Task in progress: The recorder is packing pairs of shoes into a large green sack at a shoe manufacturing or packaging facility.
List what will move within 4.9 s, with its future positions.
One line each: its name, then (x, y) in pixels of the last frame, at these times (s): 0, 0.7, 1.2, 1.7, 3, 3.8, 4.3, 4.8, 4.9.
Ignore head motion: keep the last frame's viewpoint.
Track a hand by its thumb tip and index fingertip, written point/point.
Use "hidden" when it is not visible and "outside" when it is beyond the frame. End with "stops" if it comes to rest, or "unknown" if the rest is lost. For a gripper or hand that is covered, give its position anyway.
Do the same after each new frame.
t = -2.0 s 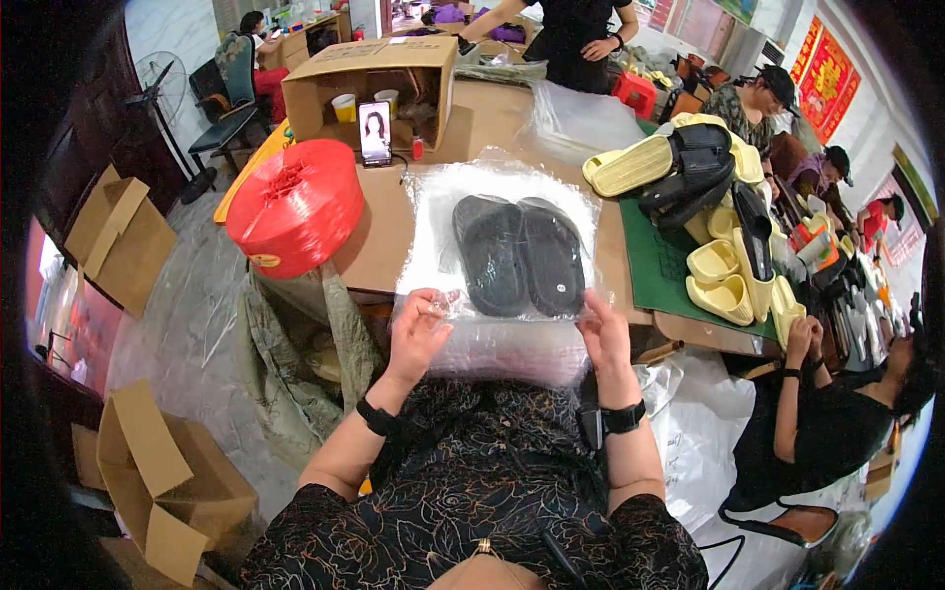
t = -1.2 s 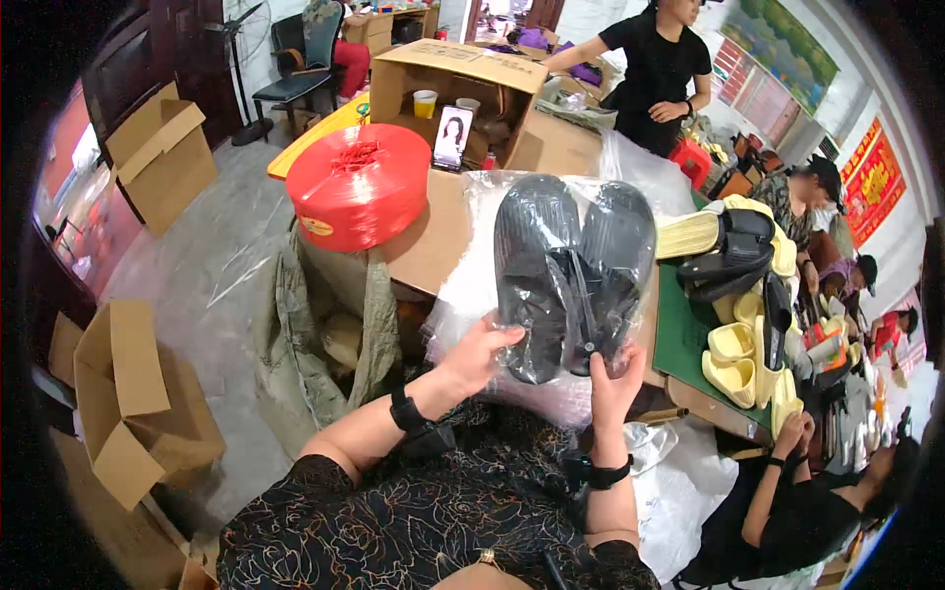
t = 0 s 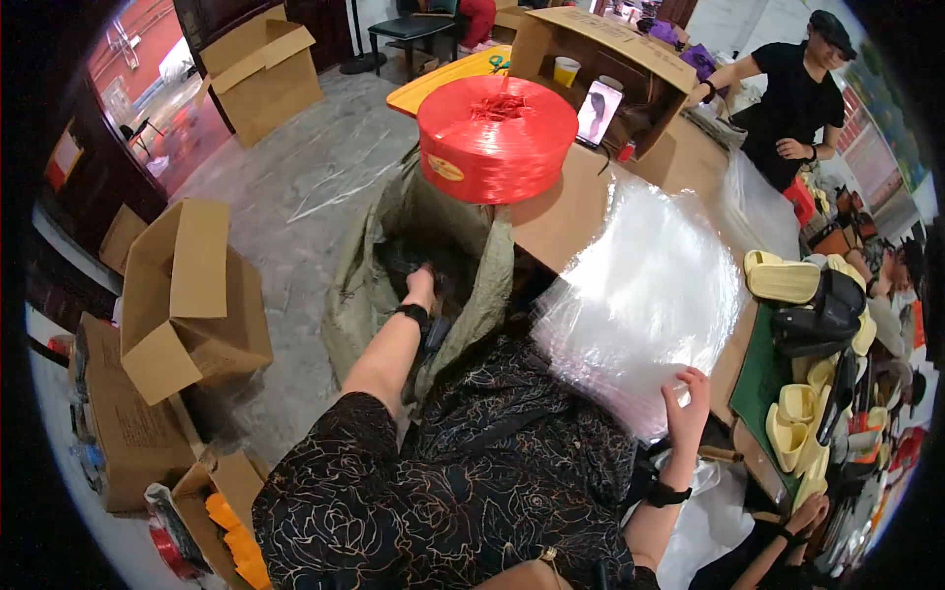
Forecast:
pair of yellow slippers: (790, 423) (790, 423) (790, 423) (793, 419) (695, 343) (688, 329) (685, 328) stops
left hand: (432, 268)/(434, 275) (544, 261)/(550, 251) (631, 330)/(643, 303) (630, 328)/(640, 300) (638, 333)/(643, 300) (637, 335)/(643, 301) (635, 299)/(643, 285) (650, 200)/(640, 181) (664, 241)/(664, 213)
right hand: (666, 387)/(679, 376) (657, 387)/(676, 378) (755, 389)/(761, 385) (788, 384)/(787, 387) (681, 384)/(709, 378) (695, 330)/(699, 318) (685, 334)/(699, 326) (682, 341)/(694, 340) (681, 343)/(693, 341)

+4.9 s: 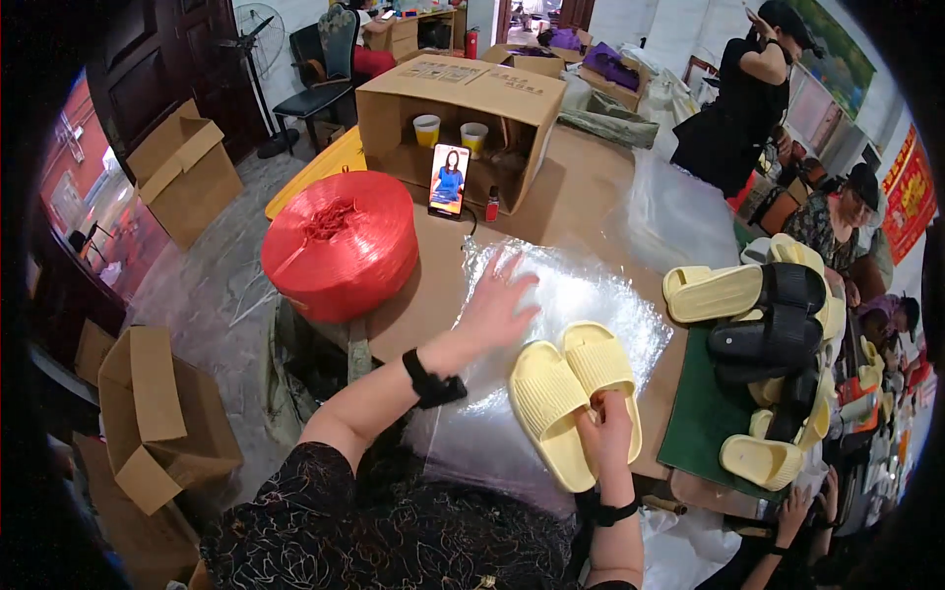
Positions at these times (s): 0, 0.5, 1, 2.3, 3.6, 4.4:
pair of yellow slippers: (574, 398) (583, 391) (653, 407) (659, 406) (570, 515) (532, 438)
left hand: (533, 307)/(528, 274) (524, 414)/(532, 360) (525, 421)/(538, 368) (520, 424)/(535, 387) (529, 395)/(541, 381) (545, 459)/(569, 446)
right hand: (579, 409)/(595, 403) (589, 405)/(601, 397) (650, 427)/(670, 412) (658, 412)/(667, 421) (585, 530)/(601, 502) (547, 439)/(551, 426)

